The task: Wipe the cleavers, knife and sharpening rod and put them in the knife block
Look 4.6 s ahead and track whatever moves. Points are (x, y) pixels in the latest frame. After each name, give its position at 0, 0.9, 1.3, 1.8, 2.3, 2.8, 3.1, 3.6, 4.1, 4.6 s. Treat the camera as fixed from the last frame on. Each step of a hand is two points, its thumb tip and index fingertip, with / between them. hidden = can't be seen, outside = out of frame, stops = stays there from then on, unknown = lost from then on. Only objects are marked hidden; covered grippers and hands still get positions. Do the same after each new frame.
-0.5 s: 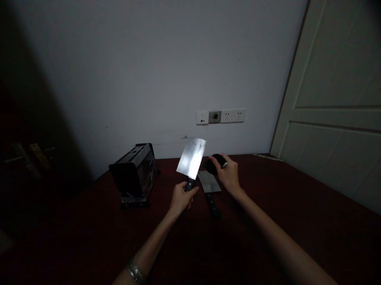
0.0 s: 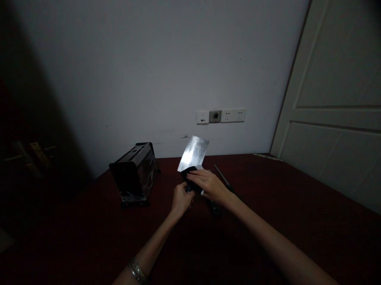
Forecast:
black and white wiping cloth: (193, 178) (193, 179) (195, 180) (202, 179) (213, 169) (202, 182) (197, 186) (198, 185) (199, 185) (207, 179)
left hand: (195, 190)/(194, 191) (195, 188)/(193, 188) (196, 187)/(194, 190) (197, 186)/(191, 189) (193, 181)/(192, 186) (193, 183)/(190, 186) (192, 186)/(190, 185) (191, 188)/(190, 186) (193, 186)/(190, 186) (191, 183)/(188, 181)
right hand: (198, 185)/(187, 178) (200, 186)/(188, 177) (202, 186)/(190, 178) (206, 184)/(195, 175) (211, 165)/(211, 164) (201, 185)/(195, 182) (195, 187)/(190, 185) (195, 185)/(192, 183) (199, 184)/(194, 183) (207, 181)/(202, 176)

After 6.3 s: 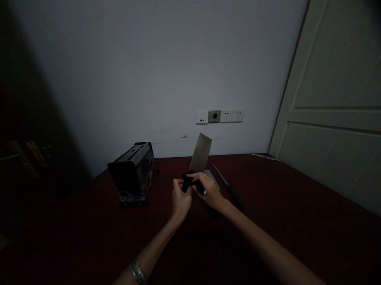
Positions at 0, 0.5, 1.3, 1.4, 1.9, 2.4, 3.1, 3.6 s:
broad steel cleaver with black handle: (198, 160) (194, 159) (190, 167) (189, 168) (185, 161) (184, 161) (182, 159) (171, 148)
black and white wiping cloth: (196, 183) (201, 183) (203, 177) (202, 177) (194, 174) (190, 182) (205, 207) (187, 218)
left hand: (190, 185)/(184, 183) (189, 184)/(183, 182) (185, 185)/(184, 180) (184, 184)/(183, 180) (184, 186)/(182, 179) (185, 186)/(182, 179) (176, 174)/(175, 168) (164, 162)/(164, 156)
right hand: (195, 186)/(192, 184) (197, 185)/(195, 183) (200, 178)/(198, 176) (200, 177)/(198, 175) (193, 175)/(189, 174) (190, 182)/(183, 179) (209, 203)/(197, 200) (186, 217)/(177, 212)

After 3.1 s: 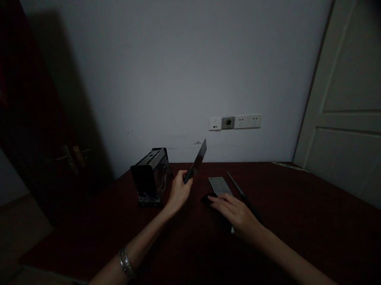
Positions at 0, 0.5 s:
broad steel cleaver with black handle: (196, 165) (186, 154)
black and white wiping cloth: (218, 214) (200, 223)
left hand: (191, 179)/(190, 173) (179, 167)/(179, 161)
right hand: (223, 210)/(211, 206) (199, 222)/(191, 217)

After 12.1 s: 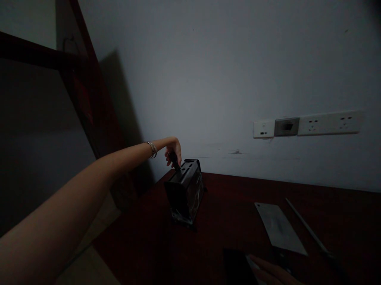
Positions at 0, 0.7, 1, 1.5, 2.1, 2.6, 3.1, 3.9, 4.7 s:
left hand: (180, 167)/(178, 165) (204, 120)/(196, 121) (259, 120)/(248, 124) (282, 241)/(275, 244) (269, 233)/(268, 245) (248, 217)/(252, 227) (245, 215)/(248, 226) (300, 266)/(273, 243) (288, 256)/(277, 247)

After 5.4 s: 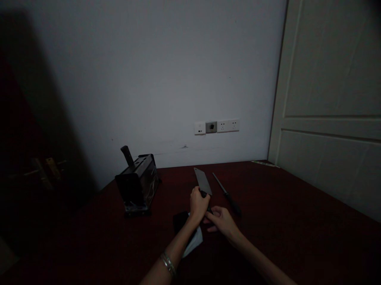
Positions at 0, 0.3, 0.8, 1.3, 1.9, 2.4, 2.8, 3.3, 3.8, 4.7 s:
steel cleaver with hole in blade: (204, 188) (198, 180) (188, 177) (186, 161) (186, 168) (188, 168) (191, 171) stops
black and white wiping cloth: (190, 238) (190, 238) (190, 238) (190, 238) (190, 238) (188, 232) (197, 228) (206, 196) (214, 161) (198, 157)
left hand: (206, 194)/(202, 189) (198, 183)/(196, 187) (184, 178)/(197, 187) (183, 165)/(187, 180) (183, 169)/(186, 183) (184, 169)/(189, 183) (187, 171)/(190, 180) stops
right hand: (205, 211)/(208, 213) (203, 207)/(205, 206) (197, 210)/(193, 205) (195, 212)/(194, 217) (198, 211)/(199, 217) (185, 227)/(190, 211) (196, 228)/(192, 217) (206, 190)/(204, 191) (215, 159)/(215, 159) (199, 159)/(198, 152)

